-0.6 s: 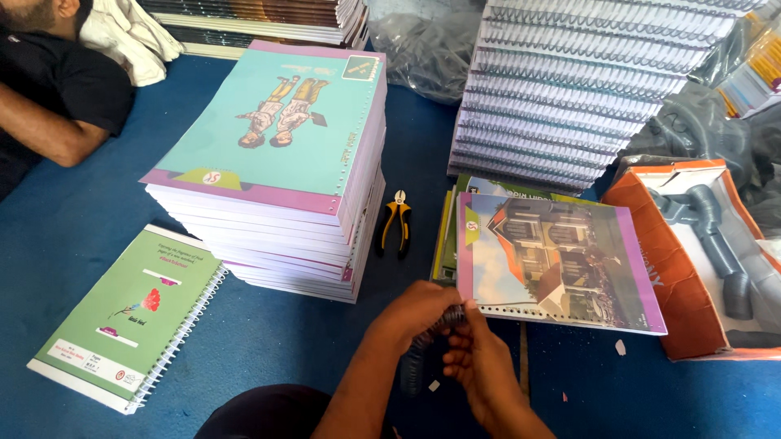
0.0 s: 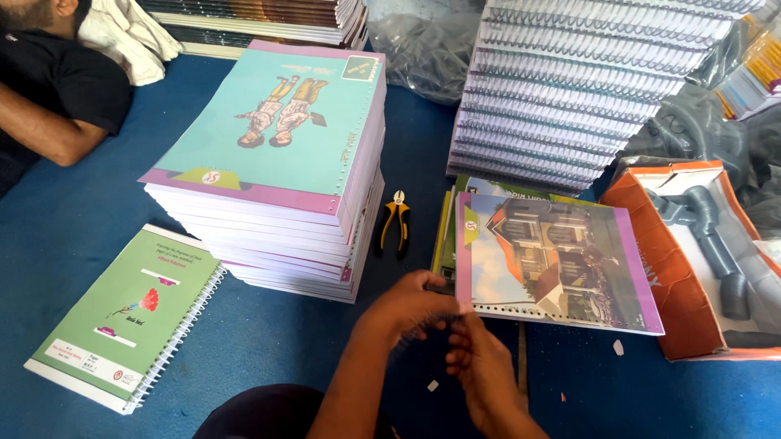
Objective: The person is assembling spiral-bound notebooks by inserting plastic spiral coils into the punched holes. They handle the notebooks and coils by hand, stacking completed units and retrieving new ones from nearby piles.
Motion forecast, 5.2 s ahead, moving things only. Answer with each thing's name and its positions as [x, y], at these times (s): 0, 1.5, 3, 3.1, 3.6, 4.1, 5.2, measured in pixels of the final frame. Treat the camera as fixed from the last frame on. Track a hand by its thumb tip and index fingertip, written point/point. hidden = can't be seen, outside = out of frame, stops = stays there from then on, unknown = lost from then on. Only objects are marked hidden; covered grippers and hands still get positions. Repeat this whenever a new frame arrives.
dark plastic spiral coil: [437, 320] [445, 323] [440, 325] [442, 324] [435, 323] [448, 317] [459, 319]
left hand: [459, 305]/[444, 289] [467, 304]/[459, 314] [465, 302]/[458, 313] [465, 302]/[458, 313] [453, 312]/[441, 296] [453, 312]/[441, 292] [458, 315]/[446, 288]
right hand: [471, 311]/[453, 331] [497, 332]/[491, 336] [469, 322]/[463, 326] [472, 321]/[465, 323] [477, 310]/[466, 320] [479, 305]/[460, 324] [482, 298]/[462, 330]

